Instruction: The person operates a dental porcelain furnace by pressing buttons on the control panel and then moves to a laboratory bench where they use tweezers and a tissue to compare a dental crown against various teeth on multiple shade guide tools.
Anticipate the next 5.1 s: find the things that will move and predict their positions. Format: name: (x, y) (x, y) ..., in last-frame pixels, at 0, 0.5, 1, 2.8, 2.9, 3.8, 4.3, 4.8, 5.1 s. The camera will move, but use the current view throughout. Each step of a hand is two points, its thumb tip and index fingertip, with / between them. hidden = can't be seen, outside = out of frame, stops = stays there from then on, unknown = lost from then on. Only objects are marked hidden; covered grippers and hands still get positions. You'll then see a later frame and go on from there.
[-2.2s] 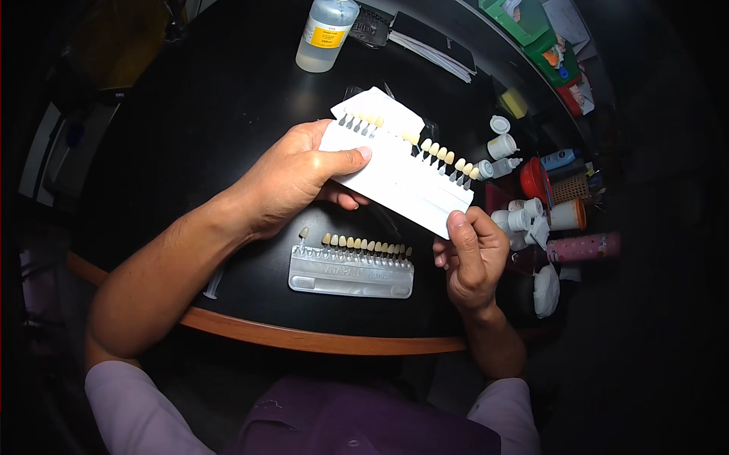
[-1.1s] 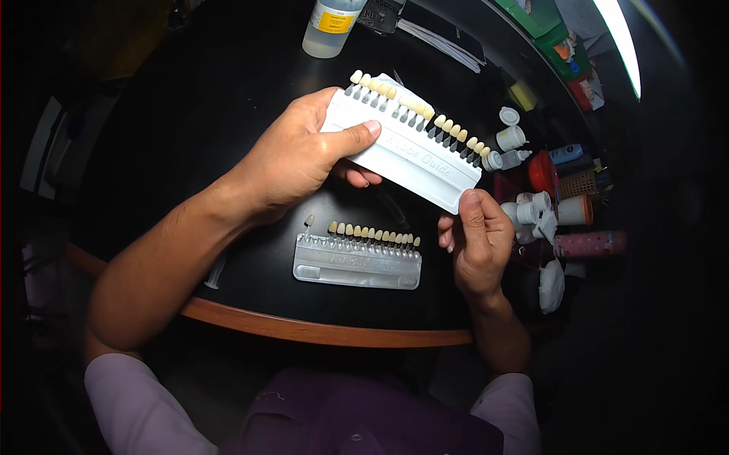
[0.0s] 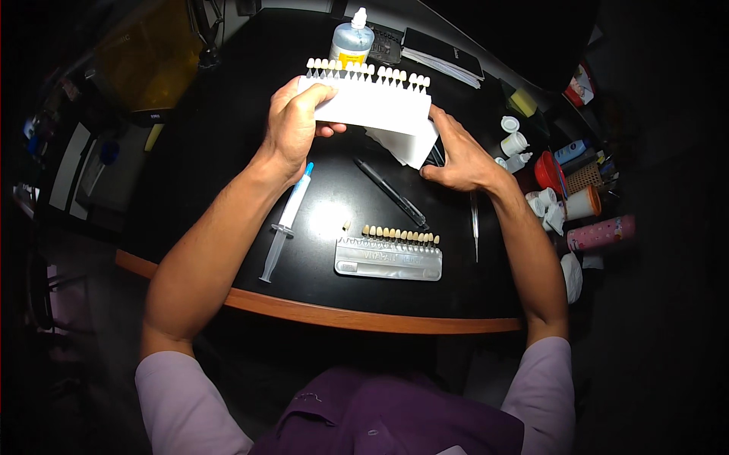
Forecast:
white tooth shade guide: (367, 99) (357, 91) (350, 105) (359, 99) (359, 99) (350, 97) (355, 96) stops
clear tooth shade guide: (388, 256) (388, 256) (388, 256) (350, 264) (350, 266) (368, 245) (326, 233) stops
black rectangular tray: (404, 141) (415, 140) (445, 202) (415, 254) (413, 253) (440, 270) (406, 251) stops
white tissue: (406, 142) (415, 136) (438, 203) (410, 259) (408, 257) (430, 271) (394, 259) stops
pair of thin black brushes: (436, 154) (449, 150) (453, 171) (439, 229) (438, 227) (459, 248) (429, 225) (436, 227) (432, 238)
black pen: (391, 192) (391, 192) (376, 184) (392, 186) stops
right hand: (425, 167)/(424, 99) (439, 160)/(432, 100) (455, 231)/(455, 173) (429, 285)/(434, 226) (427, 282)/(433, 223) (440, 297)/(458, 243) (415, 290)/(426, 224) (436, 279)/(446, 238) (445, 270)/(451, 249)

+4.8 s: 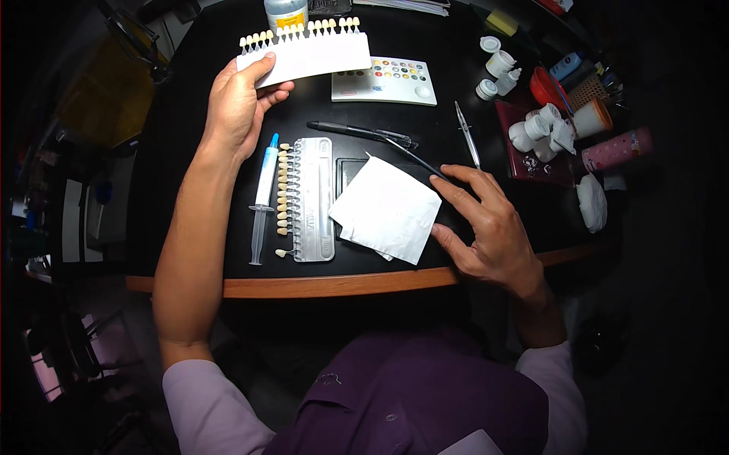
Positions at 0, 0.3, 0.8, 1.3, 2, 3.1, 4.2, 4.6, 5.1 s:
white tooth shade guide: (304, 53) (305, 53) (306, 53) (394, 127) (361, 88) (301, 37) (307, 45) (324, 98) (335, 132)
white tissue: (386, 210) (386, 212) (386, 212) (389, 214) (387, 209) (420, 182) (483, 146) (487, 147) (492, 149)
pair of thin black brushes: (427, 166) (426, 180) (439, 185) (439, 219) (450, 215) (432, 189) (499, 143) (492, 160) (492, 160)
right hand: (439, 224)/(440, 177) (449, 212)/(449, 188) (471, 205)/(463, 187) (485, 234)/(471, 218) (490, 231)/(480, 217) (453, 191)/(451, 186) (511, 167)/(516, 158) (434, 123)/(423, 67) (418, 111)/(397, 46)

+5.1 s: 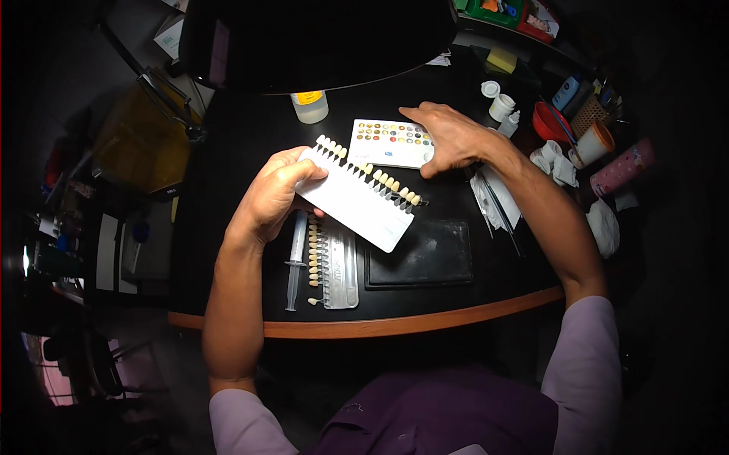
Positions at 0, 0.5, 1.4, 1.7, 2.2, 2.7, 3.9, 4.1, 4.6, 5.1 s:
white tooth shade guide: (358, 198) (357, 294) (398, 303) (413, 297) (413, 289) (407, 283) stops
white stain palette with colored wells: (393, 144) (394, 149) (430, 258) stops
left hand: (323, 164)/(334, 166) (306, 280)/(315, 256) (363, 302)/(364, 289) (375, 289)/(384, 283) (377, 277)/(363, 262) (362, 270)/(346, 246) (361, 264)/(349, 241) stops
right hand: (432, 167)/(408, 106) (427, 177)/(431, 139) (458, 293)/(444, 199) (463, 295)/(452, 198) (458, 292)/(453, 197) (453, 296)/(449, 201) (470, 293)/(448, 201) (469, 292)/(446, 201) stops

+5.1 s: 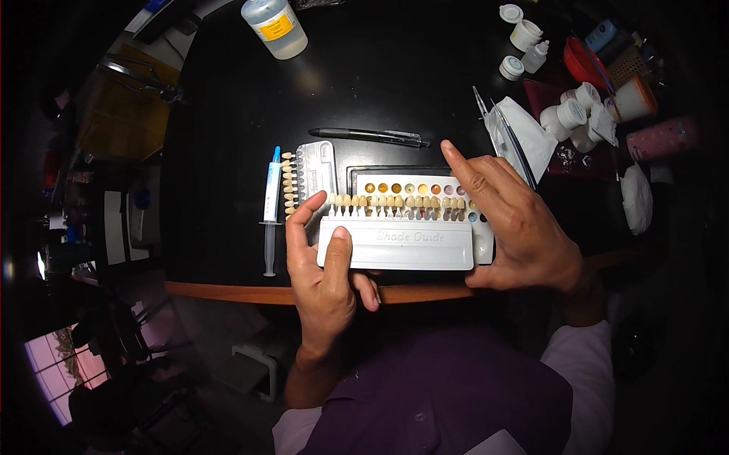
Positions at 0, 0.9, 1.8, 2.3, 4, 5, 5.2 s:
white tooth shade guide: (396, 238) (403, 252) (397, 248) stops
right hand: (471, 263)/(450, 139) (457, 259)/(455, 136) (454, 275)/(453, 142) (453, 285)/(455, 147) (461, 265)/(451, 148) (453, 264)/(449, 145) (453, 277)/(451, 147)

